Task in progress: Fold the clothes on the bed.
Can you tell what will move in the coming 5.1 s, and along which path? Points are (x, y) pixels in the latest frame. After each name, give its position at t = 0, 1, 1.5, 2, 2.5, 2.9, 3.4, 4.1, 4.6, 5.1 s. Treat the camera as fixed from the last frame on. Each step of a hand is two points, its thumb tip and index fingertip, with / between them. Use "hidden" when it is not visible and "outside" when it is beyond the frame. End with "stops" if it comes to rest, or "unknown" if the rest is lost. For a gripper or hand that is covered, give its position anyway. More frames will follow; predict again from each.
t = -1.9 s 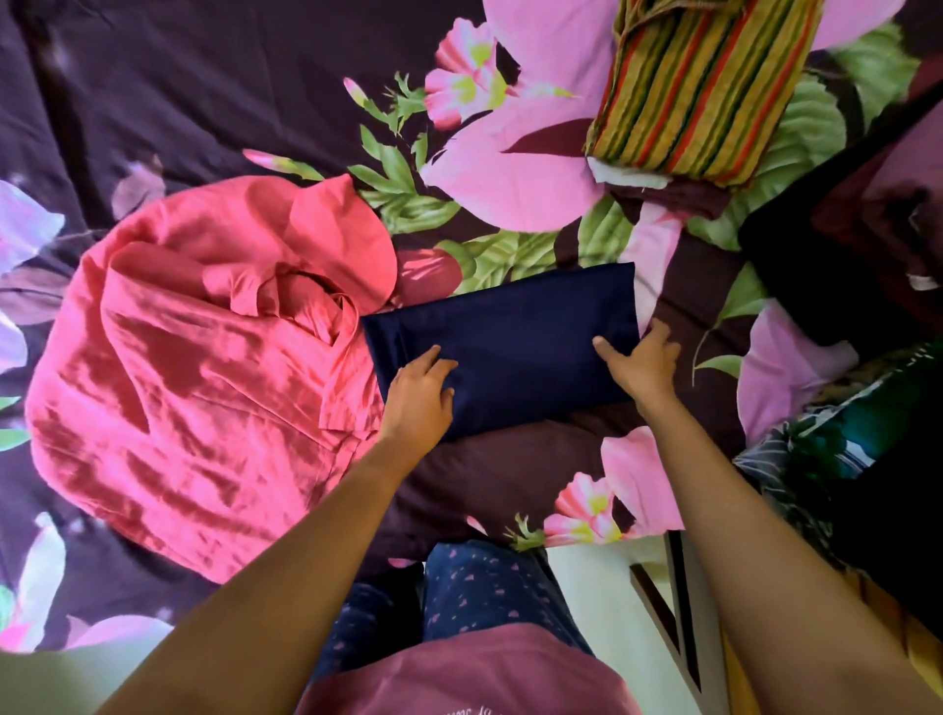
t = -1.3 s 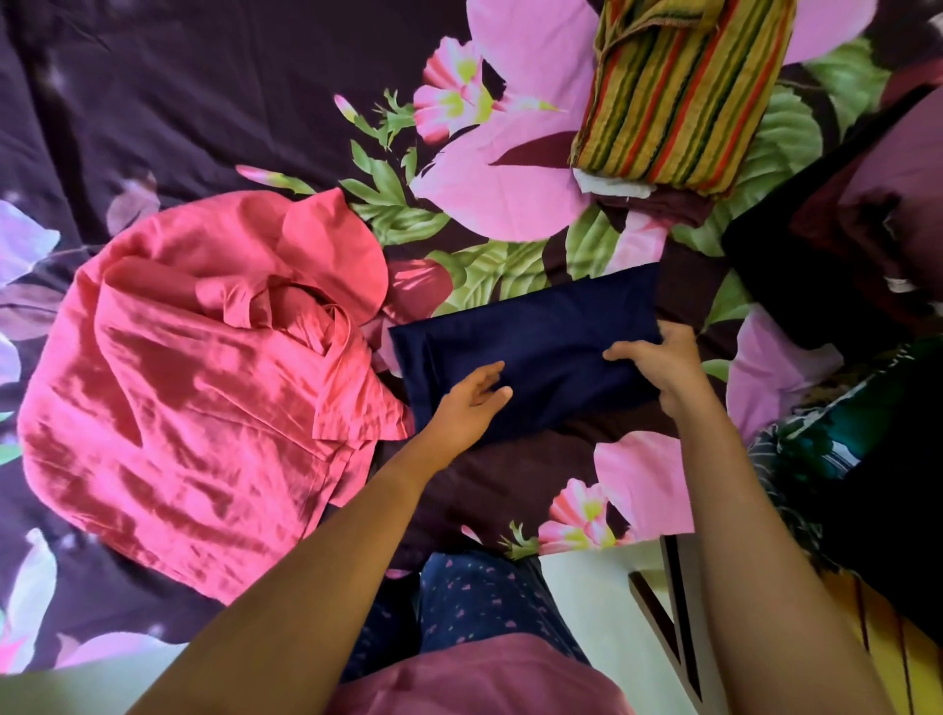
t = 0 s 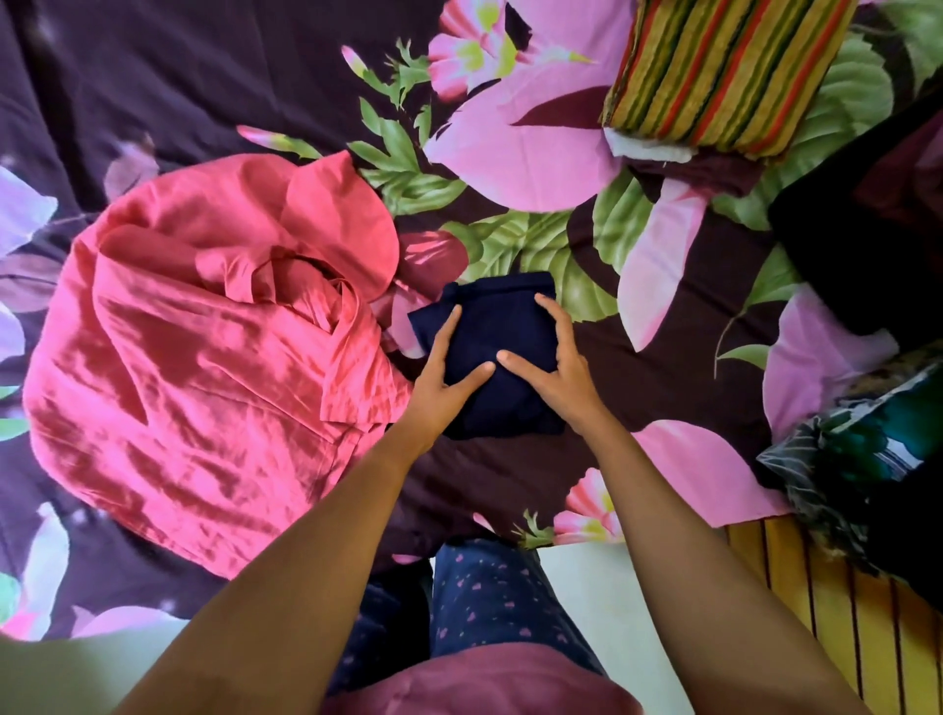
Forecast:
navy blue garment: (498, 351) (829, 13) outside outside (749, 23) stops
coral pink shirt: (206, 354) (206, 354) (206, 354) (206, 354) (206, 354) (206, 354) (206, 354) (214, 361) (172, 373) (30, 473)
left hand: (491, 363)/(457, 307) (823, 33)/outside outside (730, 74)/outside (591, 216)/(586, 189) (316, 396)/(313, 355) (180, 475)/(180, 444) (319, 508)/(294, 462) (184, 464)/(201, 453) outside
right hand: (500, 356)/(530, 298) (835, 24)/outside outside (763, 36)/outside (646, 197)/(653, 150) (406, 370)/(429, 333) (251, 442)/(269, 397) (346, 472)/(334, 436) (260, 459)/(243, 428) outside

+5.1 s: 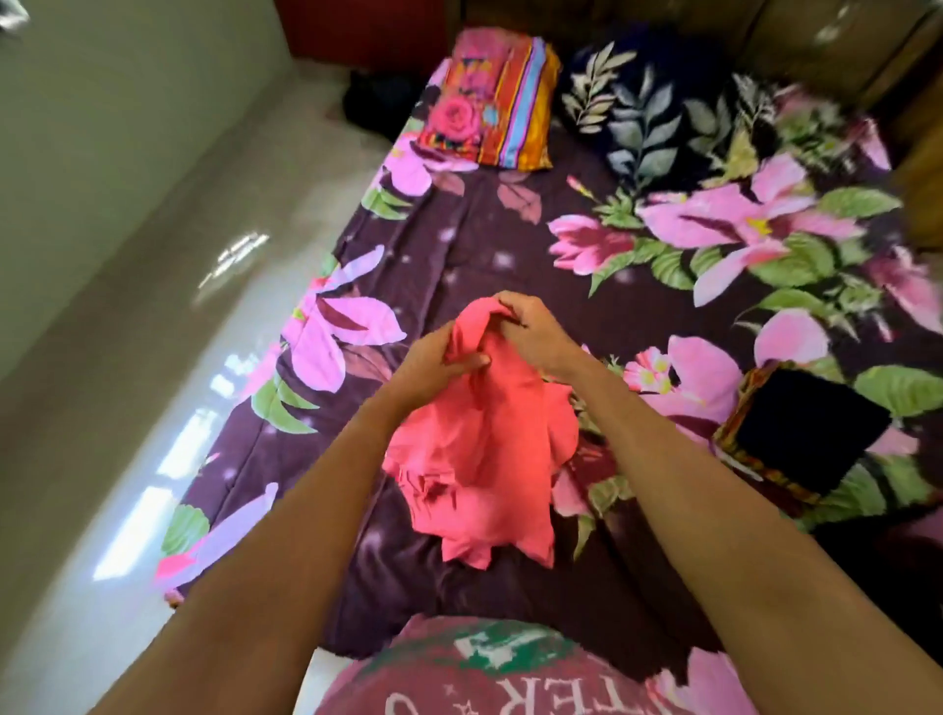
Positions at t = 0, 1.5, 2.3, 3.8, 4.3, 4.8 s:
coral pink shirt: (483, 442) (610, 289) (590, 328) (548, 291) (558, 292) (583, 267)
left hand: (488, 349)/(475, 333) (708, 161)/(703, 177) (625, 165)/(647, 165) (480, 16)/(486, 38) outside/(489, 24) (415, 22)/(437, 38)
right hand: (499, 324)/(487, 315) outside (748, 152)/(737, 150) (769, 298)/(757, 279) (766, 293)/(790, 305) outside

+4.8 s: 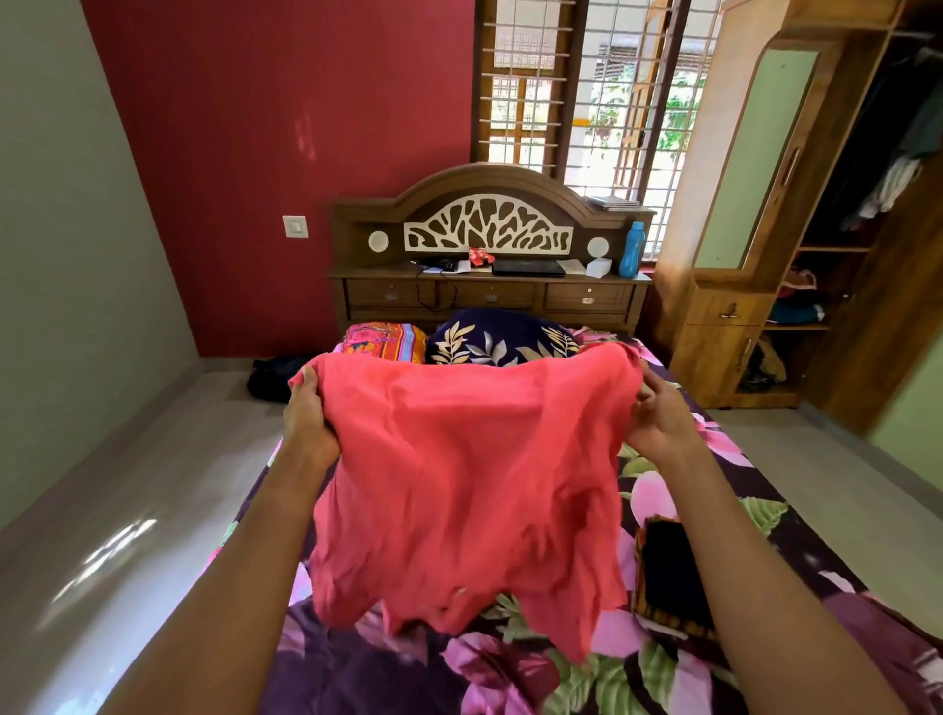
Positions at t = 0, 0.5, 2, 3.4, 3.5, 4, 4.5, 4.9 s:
coral pink shirt: (471, 486) (477, 554) (464, 547) (415, 564) (415, 562) (402, 539) (420, 501) (484, 464)
left hand: (311, 367)/(325, 369) (338, 441)/(326, 439) (464, 439)/(465, 404) (395, 402)/(455, 393) (385, 399)/(450, 396) (359, 376)/(434, 371) (338, 359)/(409, 342) (350, 326)/(384, 297)
right hand: (618, 380)/(603, 388) (600, 454)/(632, 427) (468, 416)/(443, 408) (487, 447)/(437, 432) (488, 459)/(443, 443) (512, 502)/(476, 438) (533, 404)/(545, 406) (568, 297)/(577, 244)

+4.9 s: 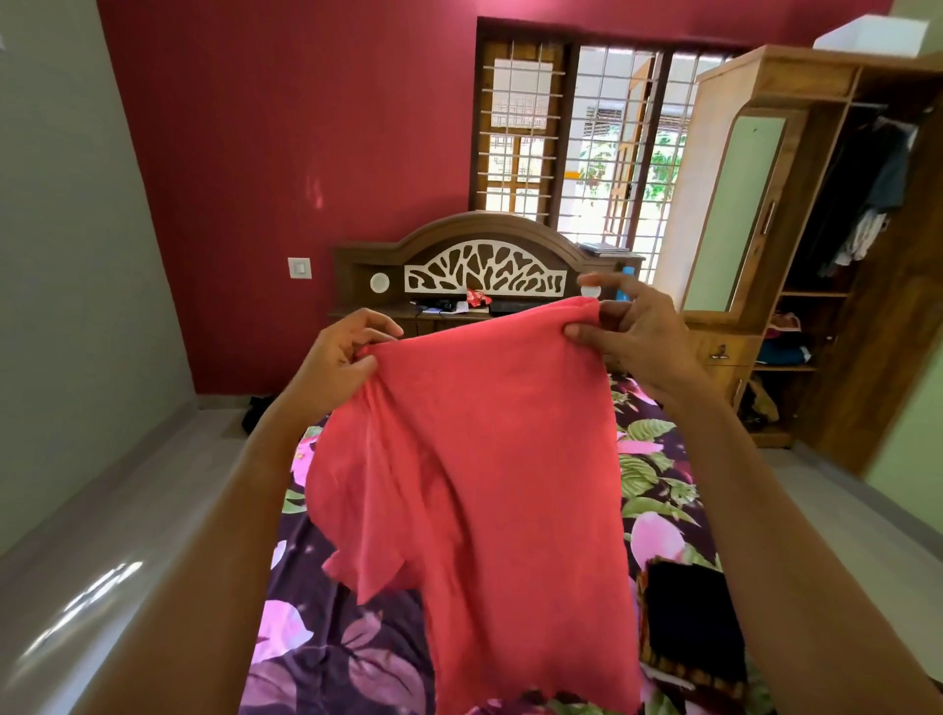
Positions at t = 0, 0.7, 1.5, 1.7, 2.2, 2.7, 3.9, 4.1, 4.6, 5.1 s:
coral pink shirt: (494, 494) (504, 531) (465, 510) (468, 441) (463, 474) (471, 648) (467, 707) (463, 707) (466, 705) (472, 711)
left hand: (367, 364)/(402, 338) (408, 392)/(400, 400) (392, 389)/(401, 388) (401, 352)/(411, 343) (386, 497)/(393, 488) outside outside outside outside outside
right hand: (569, 338)/(577, 292) (595, 363)/(600, 353) (534, 381)/(539, 379) (543, 344)/(544, 342) (538, 500)/(539, 493) outside outside outside outside outside

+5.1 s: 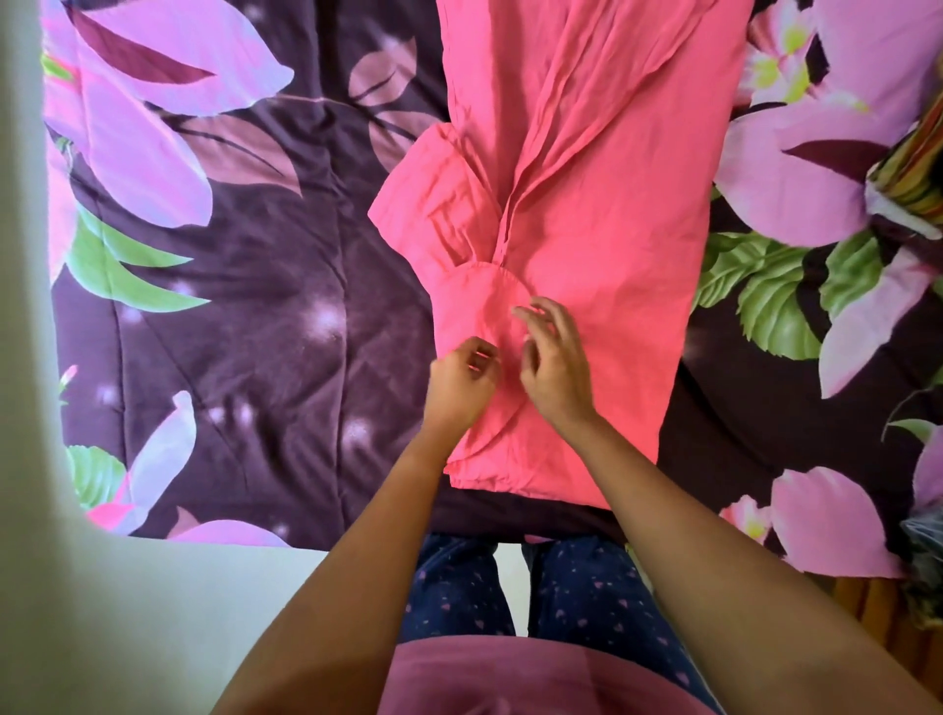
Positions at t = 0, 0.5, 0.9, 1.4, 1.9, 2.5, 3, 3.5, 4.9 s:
coral pink shirt: (582, 243) (573, 218) (575, 192) (597, 110) (563, 165) (571, 215) (562, 229) (586, 232) (578, 266)
left hand: (483, 361)/(493, 353) (470, 254)/(472, 244) (564, 161)/(533, 95) (514, 103)/(511, 83) (526, 105)/(532, 100) (418, 217)/(383, 229) (482, 216)/(458, 175) (462, 227)/(443, 189) (470, 474)/(504, 417)
right hand: (533, 342)/(514, 312) (542, 245)/(535, 229) (597, 94)/(637, 92) (546, 9)/outside (572, 84)/(563, 55) (448, 210)/(472, 204) (550, 221)/(574, 200) (510, 238)/(520, 199) (606, 477)/(557, 433)

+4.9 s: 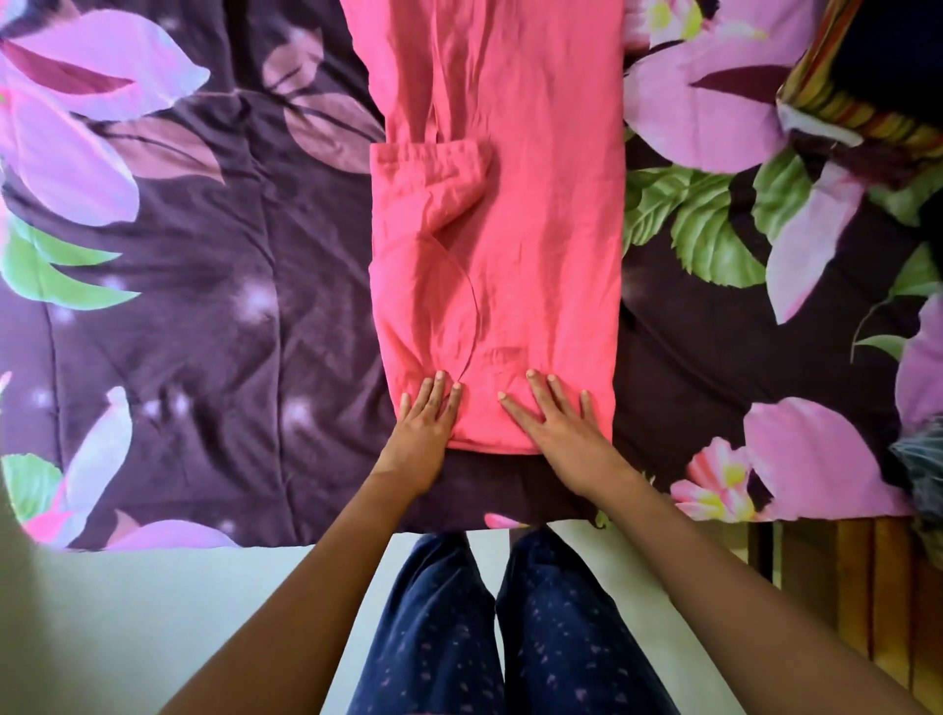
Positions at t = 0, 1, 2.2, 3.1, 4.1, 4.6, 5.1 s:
coral pink shirt: (498, 214) (491, 184) (507, 257) (502, 237) (498, 294) (494, 306) (478, 305)
left hand: (419, 446)/(450, 384) (436, 254)/(447, 241) (455, 380)/(462, 377) (485, 382)/(460, 288) (443, 264)/(436, 232) (480, 307)/(455, 267) (505, 327)/(422, 319)
right hand: (559, 429)/(502, 390) (545, 258)/(535, 227) (596, 375)/(531, 363) (530, 348)/(530, 275) (570, 253)/(553, 237) (501, 306)/(493, 260) (474, 295)/(442, 220)

